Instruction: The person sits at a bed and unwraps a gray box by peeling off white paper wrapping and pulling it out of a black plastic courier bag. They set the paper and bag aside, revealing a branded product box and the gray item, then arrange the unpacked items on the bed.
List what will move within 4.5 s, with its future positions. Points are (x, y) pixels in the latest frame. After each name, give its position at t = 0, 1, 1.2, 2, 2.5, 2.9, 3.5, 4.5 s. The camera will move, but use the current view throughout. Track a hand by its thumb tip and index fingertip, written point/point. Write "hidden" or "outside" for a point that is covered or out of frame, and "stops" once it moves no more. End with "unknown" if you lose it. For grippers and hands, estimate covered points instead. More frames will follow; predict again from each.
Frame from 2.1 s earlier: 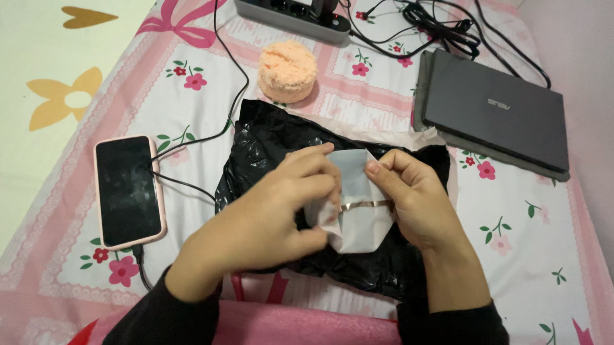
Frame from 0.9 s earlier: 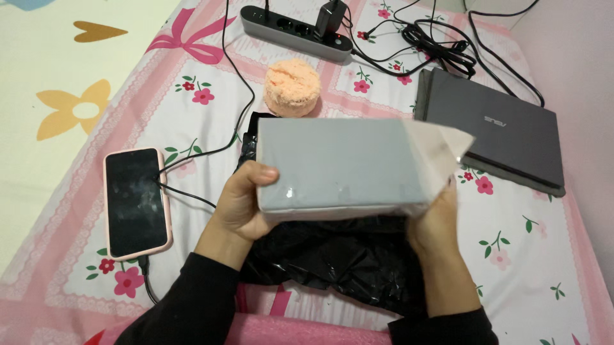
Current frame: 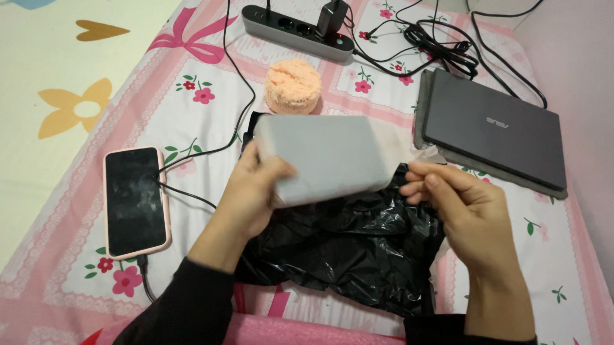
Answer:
gray box wrapped in white paper: (328, 159) (345, 189) (345, 187) (349, 176) (339, 174) (332, 180) (323, 177) (316, 178)
left hand: (290, 163)/(293, 131) (333, 214)/(331, 190) (327, 205)/(319, 204) (330, 200)/(334, 192) (324, 188)/(331, 179) (330, 171)/(323, 166) (315, 179)/(313, 171) (310, 155)/(300, 153)
right hand: (430, 177)/(415, 169) (365, 202)/(367, 185) (362, 201)/(366, 185) (361, 188)/(377, 176) (357, 176)/(374, 165) (350, 173)/(369, 165) (348, 174)/(356, 166) (351, 172)/(360, 161)

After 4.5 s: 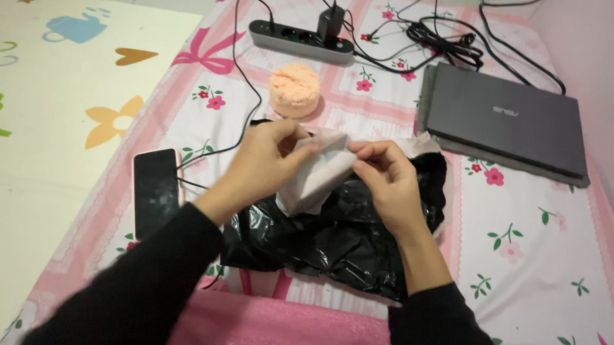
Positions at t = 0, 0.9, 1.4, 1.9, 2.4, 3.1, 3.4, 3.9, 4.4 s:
gray box wrapped in white paper: (318, 172) (318, 179) (330, 177) (325, 177) (340, 181) (334, 170) (337, 172) (308, 161) (341, 174)
left hand: (311, 150)/(302, 150) (315, 163)/(321, 146) (330, 128)/(338, 139) (329, 145)/(334, 158) (328, 151)/(338, 170) (316, 146)/(330, 161) (318, 142)/(332, 153) (283, 125)/(292, 134) (315, 143)/(309, 164)
right hand: (352, 165)/(360, 155) (337, 202)/(341, 171) (356, 159)/(357, 161) (339, 202)/(338, 168) (345, 203)/(364, 172) (337, 206)/(355, 198) (363, 211)/(357, 173) (331, 191)/(333, 187) (364, 175)/(369, 164)

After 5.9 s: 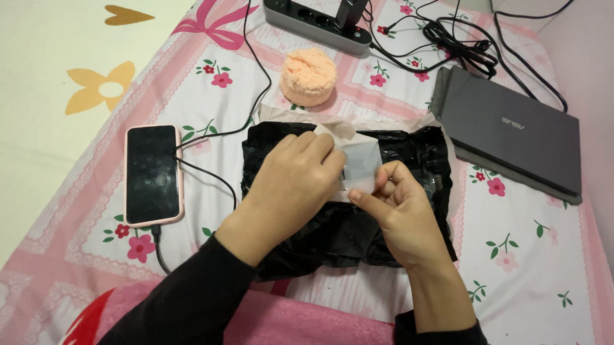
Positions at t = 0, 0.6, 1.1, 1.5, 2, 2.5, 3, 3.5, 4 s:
gray box wrapped in white paper: (351, 165) (351, 165) (347, 162) (345, 161) (353, 163) (330, 165) (334, 178) (335, 175) (347, 187)
left hand: (338, 176)/(330, 169) (325, 171)/(328, 164) (331, 155)/(324, 155) (331, 153)/(319, 154) (344, 175)/(342, 167) (297, 125)/(291, 128) (282, 137)/(286, 130) (244, 114)/(275, 122) (338, 215)/(340, 135)
right hand: (353, 194)/(376, 184) (351, 192)/(374, 183) (344, 190)/(368, 182) (344, 189)/(364, 179) (349, 194)/(369, 184) (337, 195)/(358, 187) (344, 178)/(378, 153) (347, 177)/(374, 159) (346, 192)/(372, 155)

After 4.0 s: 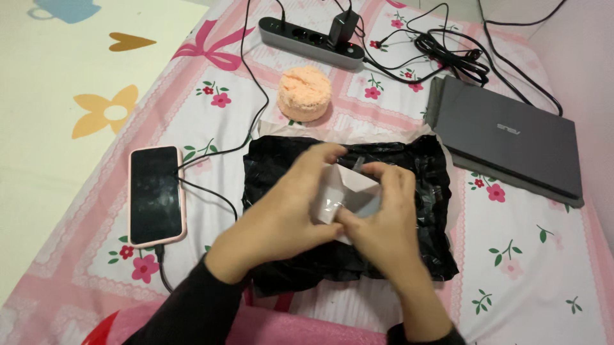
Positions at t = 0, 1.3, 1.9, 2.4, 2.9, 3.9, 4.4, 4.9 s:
gray box wrapped in white paper: (345, 199) (353, 186) (346, 188) (368, 169) (380, 153) (328, 150) (322, 148) (315, 162)
left hand: (338, 228)/(336, 149) (334, 185)/(341, 187) (292, 149)/(273, 147) (363, 201)/(349, 151) (310, 157)/(268, 117) (325, 144)/(335, 136) (327, 145)/(327, 132) (317, 158)/(320, 159)
right hand: (345, 204)/(369, 167) (390, 179)/(388, 181) (422, 172)/(417, 177) (441, 172)/(445, 154) (457, 170)/(459, 157) (391, 223)/(389, 198) (376, 197)/(378, 186) (358, 203)/(357, 199)

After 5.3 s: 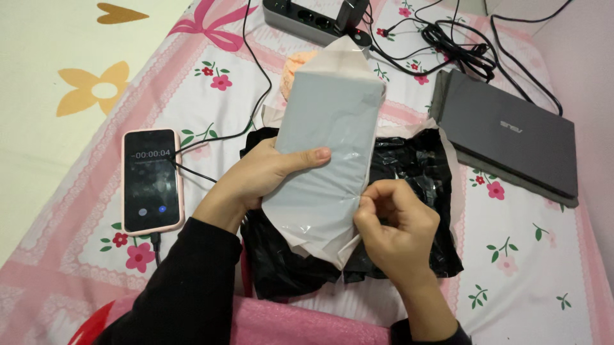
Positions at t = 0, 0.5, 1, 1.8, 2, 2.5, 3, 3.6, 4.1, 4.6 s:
gray box wrapped in white paper: (324, 153) (321, 154) (331, 150) (340, 174) (340, 173) (348, 180) (340, 184) (331, 178) (321, 192) (338, 178)
left hand: (324, 154)/(326, 153) (321, 149)/(323, 149) (324, 162)/(325, 143) (339, 179)/(338, 157) (341, 174)/(342, 159) (343, 177)/(350, 178) (341, 182)/(339, 175) (333, 178)/(328, 168) (328, 195)/(303, 173) (343, 180)/(335, 164)
right hand: (363, 199)/(366, 199) (365, 203)/(368, 191) (390, 179)/(391, 181) (377, 207)/(391, 187) (382, 196)/(391, 181) (398, 188)/(399, 188) (385, 201)/(388, 189) (378, 196)/(378, 188) (361, 212)/(368, 206) (383, 198)/(395, 176)

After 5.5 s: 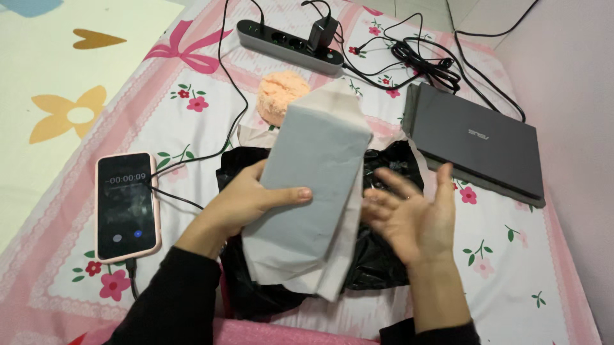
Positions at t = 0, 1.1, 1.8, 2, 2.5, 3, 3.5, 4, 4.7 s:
gray box wrapped in white paper: (309, 190) (325, 216) (319, 210) (326, 203) (342, 199) (340, 198) (338, 198) (340, 199) (342, 194)
left hand: (307, 195)/(304, 171) (319, 224)/(319, 191) (317, 219)/(305, 181) (328, 222)/(296, 180) (349, 227)/(309, 182) (348, 224)/(308, 178) (335, 228)/(303, 178) (335, 232)/(304, 187) (340, 223)/(305, 178)
right hand: (419, 173)/(383, 176) (395, 188)/(395, 189) (388, 191)/(391, 177) (385, 183)/(396, 173) (404, 176)/(418, 174) (399, 179)/(413, 177) (393, 184)/(408, 188) (399, 186)/(414, 199) (404, 179)/(415, 173)

